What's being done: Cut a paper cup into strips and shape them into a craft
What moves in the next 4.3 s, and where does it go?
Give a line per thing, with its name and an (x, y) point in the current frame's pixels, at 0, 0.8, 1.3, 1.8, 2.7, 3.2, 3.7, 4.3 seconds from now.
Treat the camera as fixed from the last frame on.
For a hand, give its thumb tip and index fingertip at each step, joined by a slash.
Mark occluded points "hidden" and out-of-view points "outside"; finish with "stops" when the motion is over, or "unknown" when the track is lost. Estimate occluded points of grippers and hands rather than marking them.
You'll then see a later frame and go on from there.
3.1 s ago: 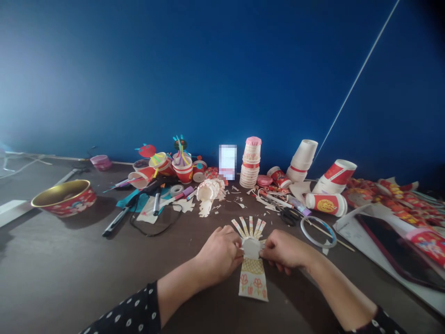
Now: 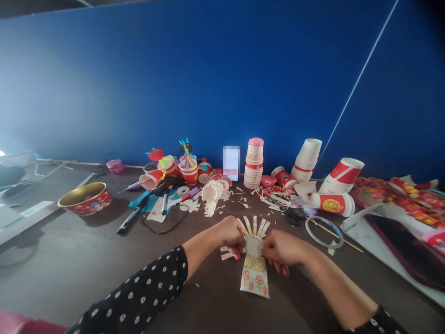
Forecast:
paper cup cut into strips: (254, 249) (254, 248) (254, 247) (254, 246) (254, 248) (258, 246) (265, 251) (263, 266)
left hand: (245, 248)/(245, 248) (252, 254)/(243, 251) (253, 257)/(246, 253) (253, 257)/(244, 253) (248, 241)/(244, 238) (250, 232)/(246, 216) (262, 238)/(266, 235) (262, 253)/(260, 252)
right hand: (264, 256)/(272, 266) (258, 255)/(271, 265) (258, 257)/(268, 265) (257, 256)/(269, 265) (257, 239)/(267, 253) (293, 212)/(290, 211) (296, 219)/(290, 213) (288, 217)/(285, 205)

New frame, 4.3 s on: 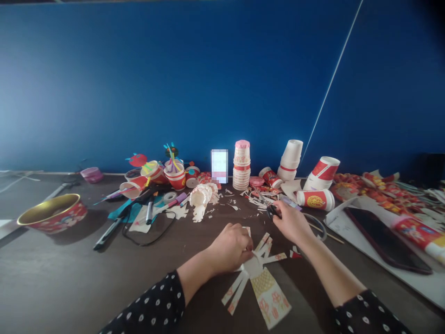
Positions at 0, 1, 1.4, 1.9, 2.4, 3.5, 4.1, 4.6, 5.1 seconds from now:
paper cup cut into strips: (254, 267) (249, 259) (244, 239) (242, 241) (243, 240) (222, 215) (234, 211) (238, 209) (241, 209)
black-handled scissors: (272, 211) (270, 208) (268, 207) (263, 212) (263, 213) (257, 218) (262, 213) (270, 205) (273, 203)
left hand: (253, 254)/(250, 254) (252, 276)/(260, 249) (251, 236)/(246, 213) (258, 250)/(238, 218) (254, 242)/(239, 217) (226, 206)/(226, 207) (231, 218)/(241, 216) (220, 196)/(221, 200) (223, 207)/(227, 209)
right hand: (276, 215)/(273, 205) (269, 213)/(268, 204) (269, 213)/(267, 203) (266, 216)/(264, 208) (265, 219)/(260, 210) (257, 227)/(255, 216) (256, 214)/(258, 210) (261, 214)/(267, 203) (263, 214)/(269, 202)

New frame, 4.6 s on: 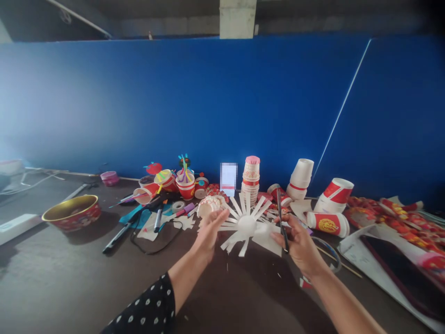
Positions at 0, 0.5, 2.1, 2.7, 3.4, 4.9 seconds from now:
paper cup cut into strips: (247, 225) (249, 226) (220, 218) (226, 222) stops
black-handled scissors: (282, 225) (285, 224) (262, 240) (250, 251) stops
left hand: (229, 210)/(230, 214) (231, 222)/(235, 224) (226, 216)/(224, 212) (232, 222)/(233, 218) (234, 224)/(237, 227) (232, 224)/(232, 221)
right hand: (271, 233)/(277, 222) (272, 234)/(279, 221) (256, 245)/(258, 239) (243, 260)/(247, 257) (243, 257)/(245, 257) (243, 255)/(244, 256)

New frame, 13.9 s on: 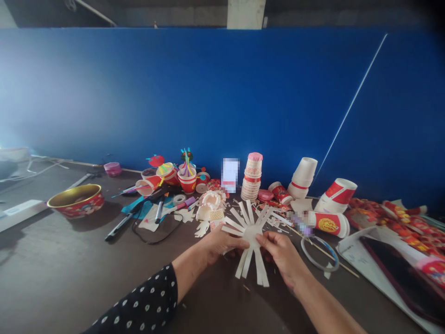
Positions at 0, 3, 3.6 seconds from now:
paper cup cut into strips: (252, 237) (253, 242) (252, 246)
left hand: (252, 244)/(249, 240) (256, 232)/(250, 234) (257, 235)/(254, 233)
right hand: (256, 234)/(258, 246) (258, 232)/(254, 239) (256, 234)/(250, 235)

